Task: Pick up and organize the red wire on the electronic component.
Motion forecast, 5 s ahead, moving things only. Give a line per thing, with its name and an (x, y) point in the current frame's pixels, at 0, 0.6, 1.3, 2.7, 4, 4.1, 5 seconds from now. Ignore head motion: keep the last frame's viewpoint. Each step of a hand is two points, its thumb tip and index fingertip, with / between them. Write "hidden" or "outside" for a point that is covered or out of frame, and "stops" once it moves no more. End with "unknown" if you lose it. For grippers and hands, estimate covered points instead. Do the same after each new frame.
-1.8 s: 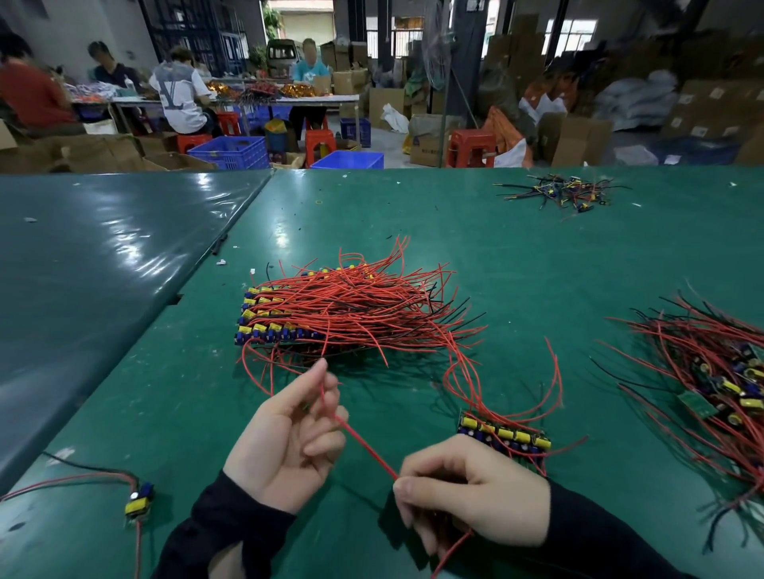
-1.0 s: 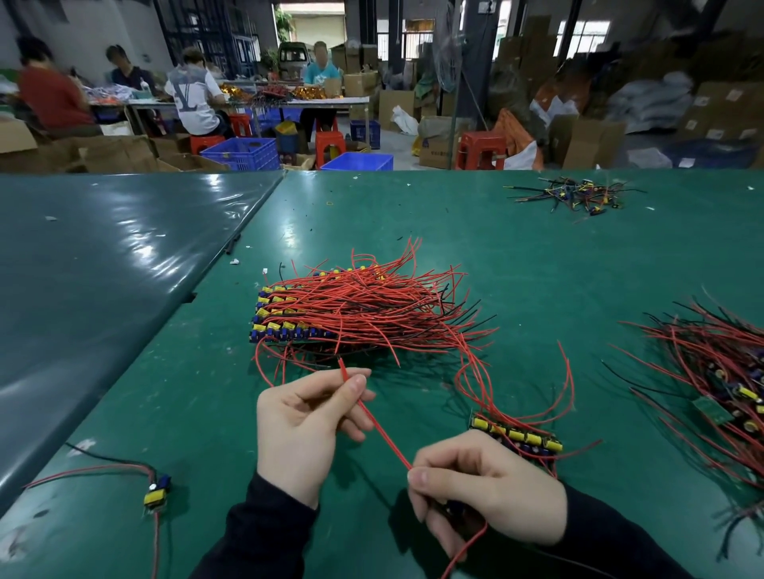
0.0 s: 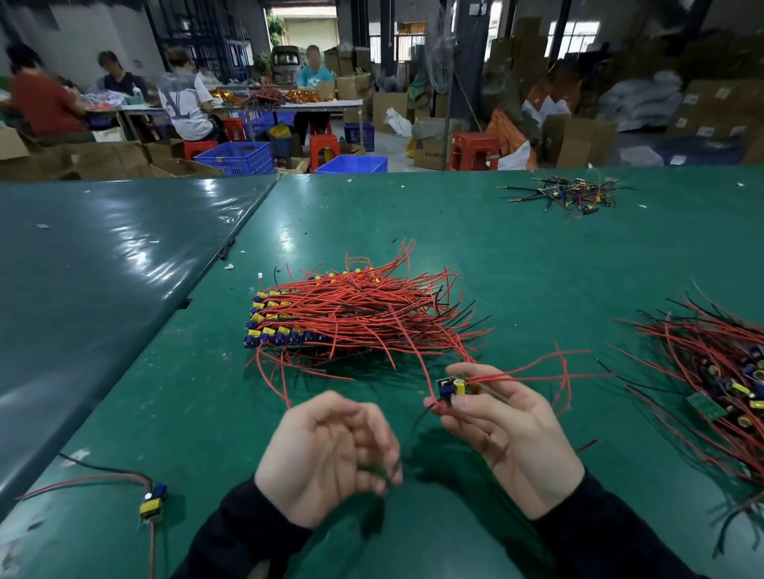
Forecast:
small circuit board with red and black wires: (451, 388) (429, 421) (416, 461) (442, 469) (437, 477) (438, 479) (439, 460)
left hand: (369, 423)/(379, 450) (414, 416)/(414, 401) (404, 423)/(419, 421) (423, 455)/(407, 412) (427, 446)/(429, 438) (429, 452)/(425, 451) (410, 429)/(423, 423)
right hand: (455, 410)/(443, 377) (407, 439)/(440, 426) (435, 504)/(423, 456) (415, 445)/(410, 469) (405, 455)/(405, 477) (404, 461)/(405, 481) (416, 431)/(411, 452)

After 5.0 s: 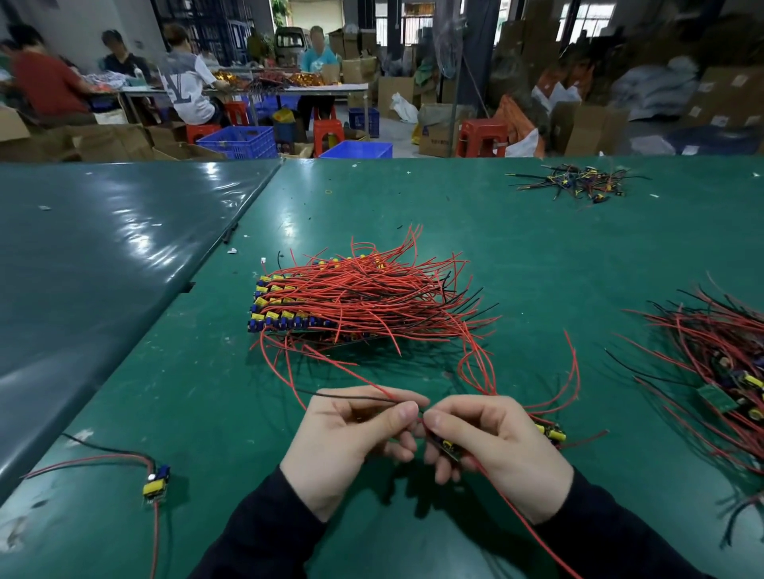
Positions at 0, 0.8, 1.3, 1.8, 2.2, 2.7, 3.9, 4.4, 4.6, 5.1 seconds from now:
small circuit board with red and black wires: (446, 448) (438, 464) (447, 473) (446, 492) (449, 502) (454, 509) (449, 450) (445, 455) (439, 457) (437, 449)
left hand: (417, 416)/(431, 410) (409, 398)/(418, 404) (414, 408)/(424, 400) (427, 422)/(434, 412) (397, 398)/(406, 400) (371, 378)/(378, 378) (378, 374)/(362, 329) (421, 414)/(426, 421) (410, 398)/(419, 417) (388, 378)/(393, 409)
right hand: (423, 418)/(418, 439) (414, 424)/(413, 461) (412, 427)/(416, 476) (403, 445)/(415, 491) (399, 458)/(421, 502) (395, 465)/(425, 514) (423, 421)/(418, 444) (420, 430)/(422, 458) (409, 433)/(411, 458) (405, 449)/(409, 455)

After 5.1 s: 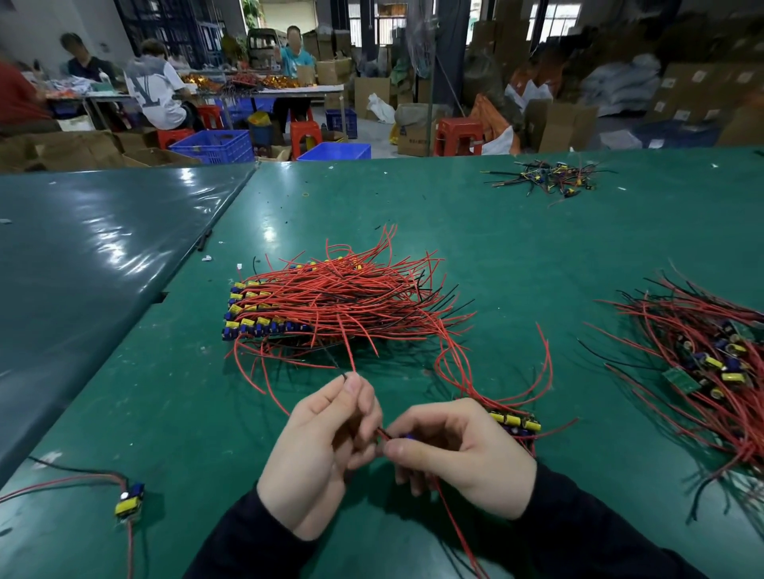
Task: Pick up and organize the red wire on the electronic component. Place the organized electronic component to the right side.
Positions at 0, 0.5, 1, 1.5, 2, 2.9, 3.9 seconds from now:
small circuit board with red and black wires: (413, 446) (393, 437) (431, 435) (574, 396) (763, 343) (763, 343) hidden
small circuit board with red and black wires: (458, 411) (458, 411) (458, 411) (458, 411) (458, 411) (406, 446) (412, 448)
short strip of joined circuit boards with wires: (511, 423) (511, 423) (511, 423) (511, 423) (511, 423) (442, 467) (462, 482)
left hand: (362, 378)/(368, 409) (314, 349)/(323, 397) (306, 348)/(330, 368) unknown
right hand: (381, 448)/(386, 454) (389, 470)/(388, 436) (497, 472)/(494, 485) unknown

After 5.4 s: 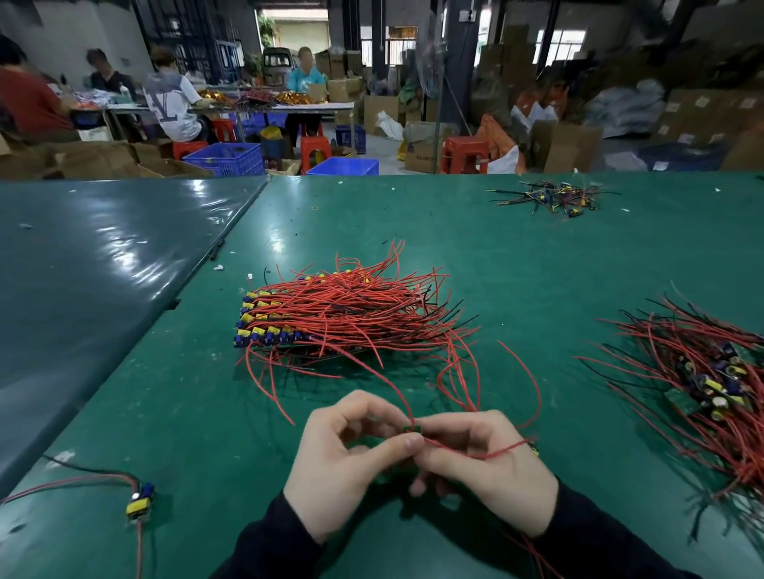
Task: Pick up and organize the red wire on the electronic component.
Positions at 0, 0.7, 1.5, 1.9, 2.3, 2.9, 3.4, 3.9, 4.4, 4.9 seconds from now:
small circuit board with red and black wires: (413, 435) (418, 451) (422, 470) (426, 473) (426, 469) (442, 520) (443, 514) (440, 532) (441, 557) (447, 561)
left hand: (420, 446)/(407, 436) (423, 431)/(426, 431) (432, 460)/(424, 462) (433, 459)/(436, 454) (430, 449)/(434, 439) (418, 452)/(434, 441) (405, 436)/(422, 444) (393, 434)/(413, 432) (393, 424)/(413, 427) (381, 412)/(386, 422)
right hand: (407, 457)/(395, 443) (403, 461)/(414, 466) (407, 473)/(411, 487) (408, 475)/(407, 482) (407, 472)/(402, 485) (403, 467)/(405, 508) (405, 468)/(419, 511) (396, 488)/(418, 531) (392, 509)/(410, 551) (392, 511)/(412, 551)

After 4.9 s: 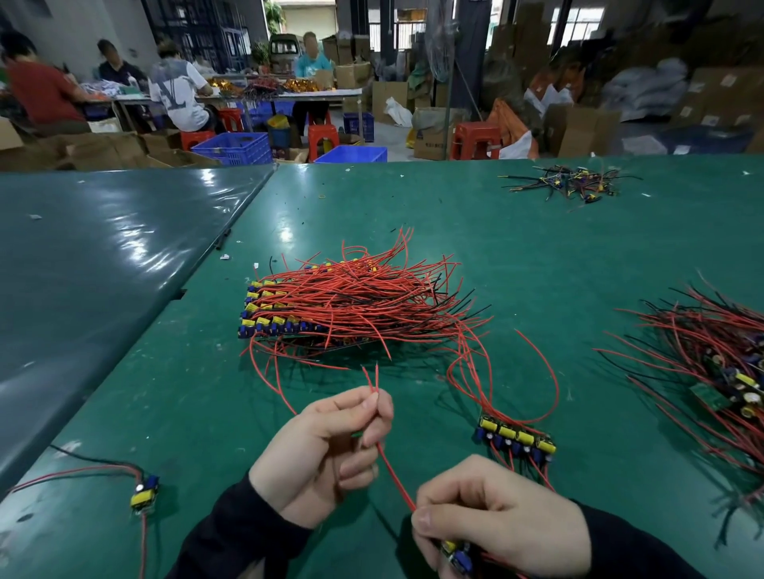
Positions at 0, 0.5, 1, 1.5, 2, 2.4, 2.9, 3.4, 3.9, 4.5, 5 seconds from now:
small circuit board with red and black wires: (457, 555) (460, 547) (459, 542) (466, 541) (464, 563) (434, 496) (445, 413) (454, 406) (395, 409) (434, 456) (448, 476)
left hand: (389, 406)/(394, 417) (374, 398)/(373, 411) (374, 385)/(348, 413) (356, 379)/(377, 389) (369, 389)/(379, 400) (373, 380)/(376, 351) (440, 461)/(433, 445) (348, 365)/(409, 359) (381, 393)/(396, 392) (421, 420)/(428, 413) (419, 410)/(428, 426)
right hand: (400, 510)/(421, 553) (404, 502)/(429, 546) (403, 499)/(430, 544) (409, 488)/(436, 538) (403, 512)/(444, 560) (412, 450)/(399, 477) (449, 427)/(438, 404) (441, 445)/(467, 418) (463, 424)/(435, 426) (413, 470)/(412, 466) (417, 451)/(409, 455)

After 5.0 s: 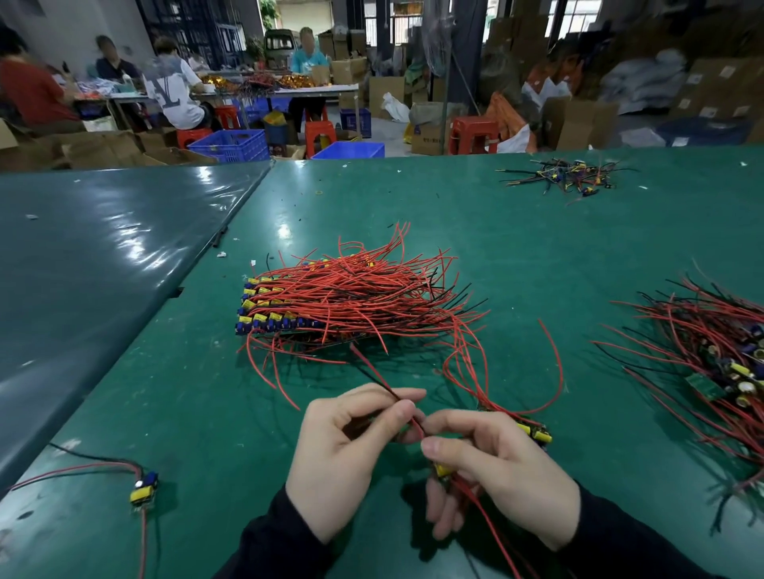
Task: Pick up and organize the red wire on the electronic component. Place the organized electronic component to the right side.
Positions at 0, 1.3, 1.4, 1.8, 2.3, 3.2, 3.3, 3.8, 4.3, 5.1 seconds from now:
small circuit board with red and black wires: (444, 468) (457, 520) (451, 532) (449, 546) (452, 560) (424, 505) (423, 496) (555, 425) (762, 349) (749, 376)
short strip of joined circuit boards with wires: (525, 431) (525, 431) (525, 431) (525, 431) (525, 431) (525, 431) (525, 431) (525, 431) (525, 431) (447, 423)
left hand: (414, 403)/(424, 419) (390, 399)/(391, 391) (392, 406)/(394, 408) (382, 396)/(382, 405) (374, 386)/(373, 390) (324, 359)/(326, 374) (313, 352)/(314, 365) (314, 352)/(307, 315) (341, 367)/(353, 365) (433, 438)/(427, 431)
right hand: (413, 443)/(405, 448) (411, 468)/(419, 507) (405, 478)/(414, 514) (400, 490)/(409, 526) (397, 505)/(413, 549) (405, 519)/(388, 503) (404, 526)/(385, 488) (530, 452)/(507, 392) (714, 347)/(751, 305) (451, 432)/(445, 423)

